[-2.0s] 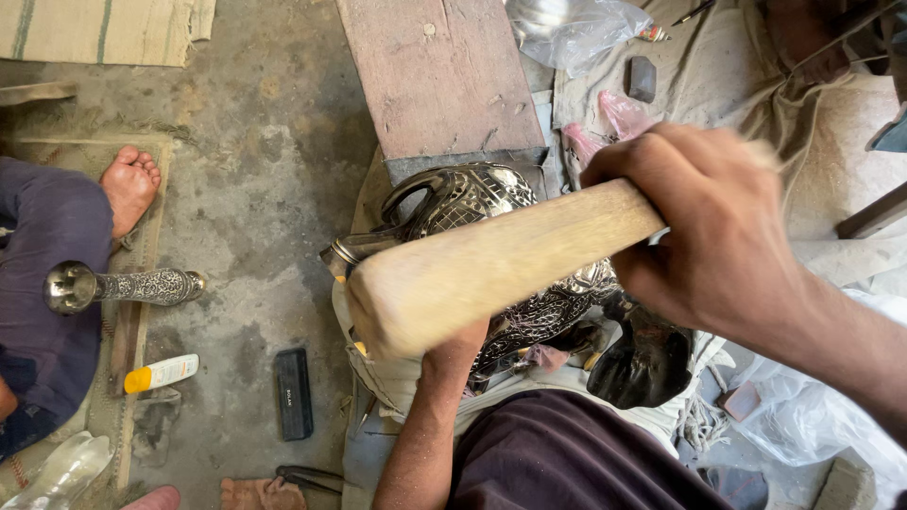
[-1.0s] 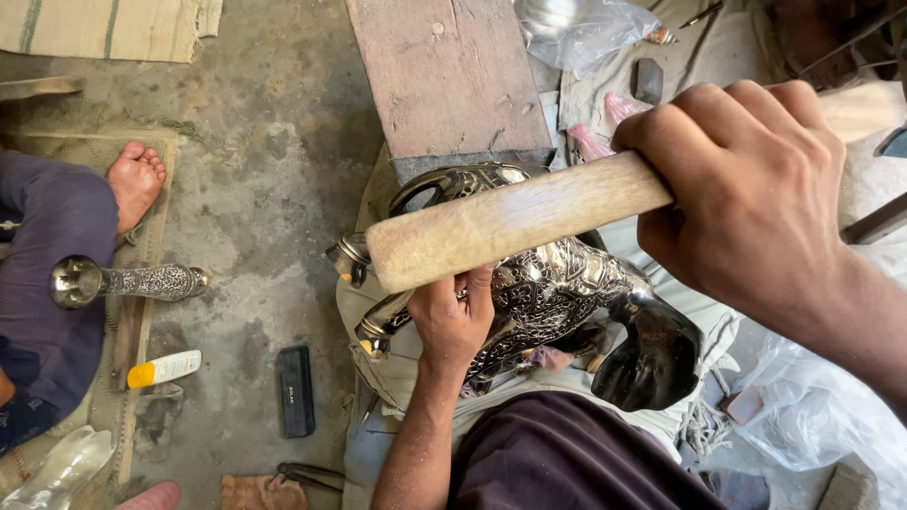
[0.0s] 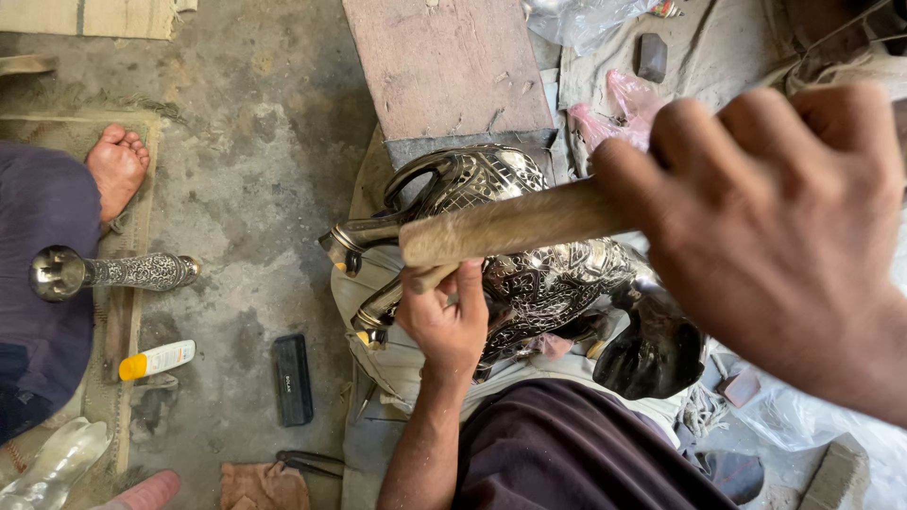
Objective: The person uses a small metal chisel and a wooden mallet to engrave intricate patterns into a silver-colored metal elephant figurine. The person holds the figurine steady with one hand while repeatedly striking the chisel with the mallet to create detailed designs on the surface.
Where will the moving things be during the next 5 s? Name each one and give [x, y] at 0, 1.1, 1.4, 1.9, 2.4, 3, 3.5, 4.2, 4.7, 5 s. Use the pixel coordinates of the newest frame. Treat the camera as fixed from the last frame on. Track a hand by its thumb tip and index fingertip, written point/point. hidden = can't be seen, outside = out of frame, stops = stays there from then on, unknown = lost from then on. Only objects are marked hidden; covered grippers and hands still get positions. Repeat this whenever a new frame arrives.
wooden mallet stick: [595, 207] [624, 200] [638, 176] [639, 204] [666, 205] [669, 204] [656, 193] [671, 219] [708, 170] [702, 185]
small metal chisel: [432, 276] [449, 268] [467, 274] [495, 255] [523, 236] [507, 233] [481, 236] [441, 241] [503, 220] [511, 217]
left hand: [471, 257]/[451, 253] [485, 259]/[469, 251] [498, 265]/[477, 262] [483, 271]/[470, 255] [513, 260]/[521, 219] [500, 252]/[511, 227] [504, 259]/[490, 235] [466, 251]/[452, 230] [525, 233]/[514, 208] [530, 230]/[517, 194]
right hand: [640, 178]/[649, 153] [684, 182]/[669, 160] [669, 164]/[655, 142] [663, 179]/[662, 154] [688, 212]/[681, 188] [694, 211]/[694, 186] [700, 185]/[705, 162] [674, 268]/[710, 237] [733, 215]/[758, 157] [730, 196]/[759, 141]

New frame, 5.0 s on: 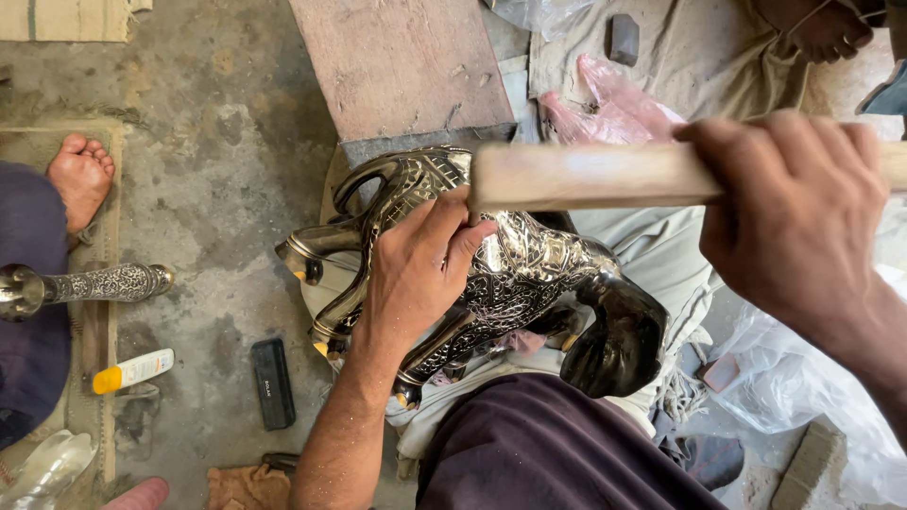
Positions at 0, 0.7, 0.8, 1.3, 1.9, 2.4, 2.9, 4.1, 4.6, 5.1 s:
wooden mallet stick: [666, 173] [765, 94] [657, 172] [632, 152] [652, 127] [638, 145] [640, 145] [613, 134] [614, 152] [570, 181]
small metal chisel: [472, 215] [476, 209] [475, 213] [457, 237] [460, 230] [469, 234] [467, 228] [445, 242] [420, 260] hidden
left hand: [492, 227]/[477, 191] [491, 230]/[477, 196] [490, 227]/[476, 197] [482, 239]/[462, 228] [484, 239]/[466, 227] [486, 241]/[470, 224] [487, 241]/[470, 221] [472, 245]/[456, 232] [459, 254]/[444, 250] [460, 266]/[445, 249]
right hand: [696, 183]/[719, 126] [697, 171]/[702, 131] [711, 170]/[689, 140] [673, 141]/[648, 118] [652, 134]/[663, 79] [687, 142]/[683, 103] [653, 154]/[683, 115] [644, 157]/[646, 118] [658, 140]/[654, 123] [616, 165]/[611, 127]

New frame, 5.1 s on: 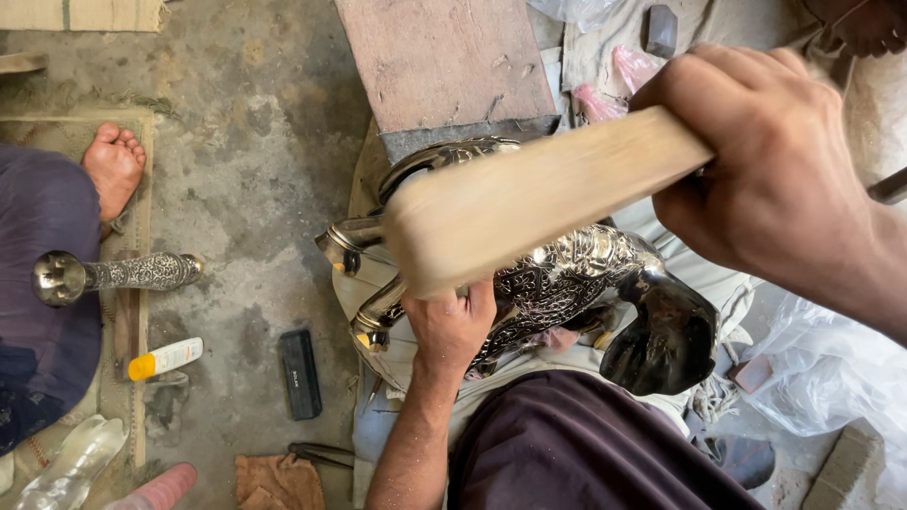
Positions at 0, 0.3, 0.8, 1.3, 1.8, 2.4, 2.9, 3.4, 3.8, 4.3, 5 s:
wooden mallet stick: [602, 170] [637, 200] [593, 248] [695, 221] [732, 223] [636, 288] [656, 268] [666, 270] [615, 269] [622, 265] [704, 223]
small metal chisel: hidden hidden hidden [416, 235] [550, 228] [589, 246] [598, 245] [592, 241] [595, 241] [593, 241] [540, 186]
left hand: [487, 258]/[472, 241] [486, 259]/[466, 248] [481, 282]/[464, 266] [461, 244]/[429, 226] [560, 251]/[563, 208] [561, 251]/[586, 239] [572, 239]/[588, 241] [554, 233]/[589, 229] [554, 235]/[593, 230] [553, 241]/[586, 233] [558, 210]/[547, 176]
right hand: [652, 152]/[648, 113] [690, 179]/[676, 154] [632, 225]/[627, 172] [729, 225]/[784, 187] [695, 355]/[732, 288] [652, 404]/[694, 334] [640, 385]/[677, 323] [643, 379]/[672, 321] [638, 382]/[673, 312] [635, 387]/[664, 324] [671, 358]/[716, 290]

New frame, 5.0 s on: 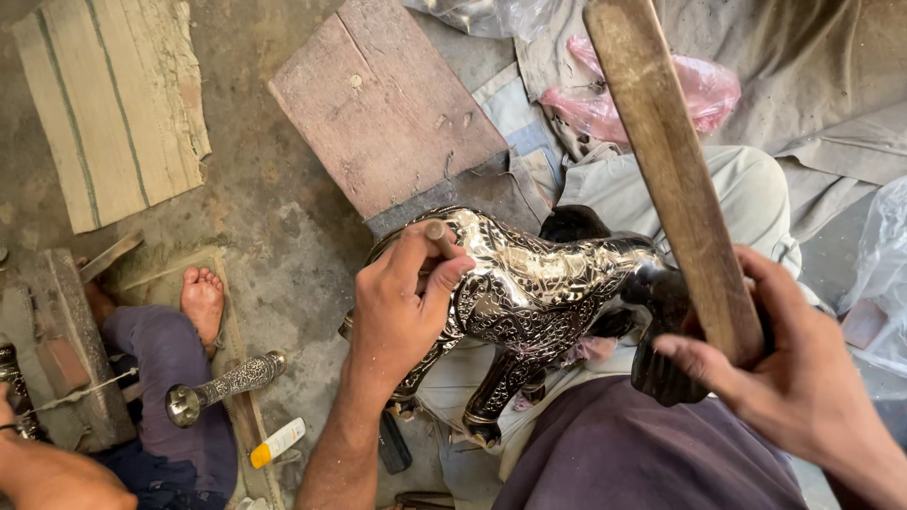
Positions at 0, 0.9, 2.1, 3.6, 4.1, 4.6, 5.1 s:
wooden mallet stick: [680, 191] [578, 206] [599, 278] [578, 214] [577, 257] [644, 193] [647, 179]
small metal chisel: [444, 242] [467, 248] [531, 263] [473, 257] [480, 261] [458, 260] [468, 261]
left hand: [470, 257]/[449, 230] [486, 265]/[469, 240] [491, 266]/[530, 246] [493, 274]/[478, 249] [497, 274]/[479, 246] [484, 268]/[464, 247] [482, 269]/[473, 253]
right hand: [675, 357]/[722, 262] [662, 243]/[660, 192] [630, 390]/[649, 306] [675, 343]/[668, 248] [660, 330]/[646, 243] [676, 273]/[701, 221] [693, 206]/[680, 164]

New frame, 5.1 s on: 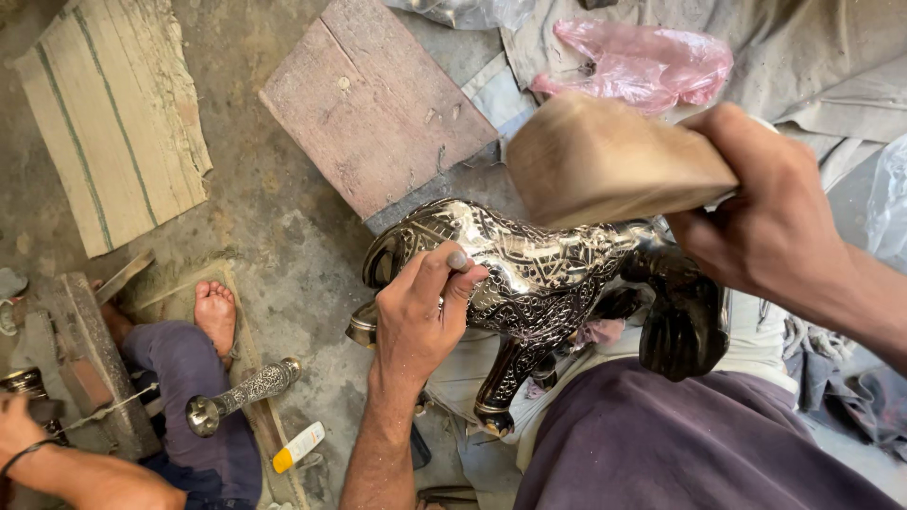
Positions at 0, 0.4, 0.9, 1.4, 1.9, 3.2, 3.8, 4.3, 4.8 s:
wooden mallet stick: [638, 167] [651, 180] [649, 201] [644, 103] [630, 171] [589, 128] [627, 172] [620, 174] [631, 178]
small metal chisel: [461, 262] [465, 263] [458, 266] [451, 269] [454, 265] [448, 263] [460, 269] [460, 269] [479, 251]
right hand: [687, 192]/[671, 150] [677, 193]/[678, 149] [686, 195]/[672, 155] [671, 194]/[658, 148] [667, 186]/[652, 147] [674, 168]/[658, 135] [686, 191]/[686, 145] [664, 188]/[654, 143] [700, 170]/[674, 123]

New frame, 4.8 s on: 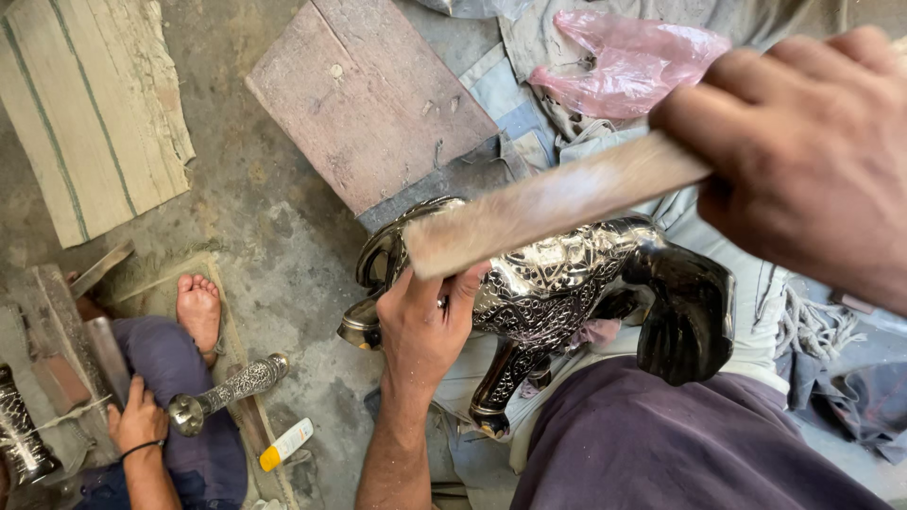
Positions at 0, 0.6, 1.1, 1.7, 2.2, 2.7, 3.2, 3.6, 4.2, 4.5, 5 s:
wooden mallet stick: [638, 171] [672, 195] [800, 86] [597, 206] [684, 191] [711, 150] [625, 182] [581, 236] [572, 219] [540, 163] [577, 172]
small metal chisel: [478, 246] [504, 223] [488, 221] [475, 238] [465, 252] [462, 253] [455, 257] [440, 268] [420, 283] [410, 290] [423, 266]
left hand: [481, 268]/[457, 246] [494, 248]/[496, 213] [487, 246]/[485, 208] [464, 276]/[447, 267] [479, 261]/[462, 240] [475, 269]/[456, 232] [464, 273]/[449, 226] [437, 297]/[429, 283] [438, 287]/[412, 272] [440, 284]/[414, 272] [447, 274]/[427, 252]
right hand: [709, 164]/[685, 115] [711, 212]/[719, 183] [703, 188]/[712, 164] [662, 198]/[633, 153] [755, 202]/[733, 161] [739, 202]/[756, 155] [677, 191]/[663, 142] [647, 232]/[617, 174] [664, 205]/[629, 146] [626, 210]/[632, 134] [629, 184]/[610, 118]

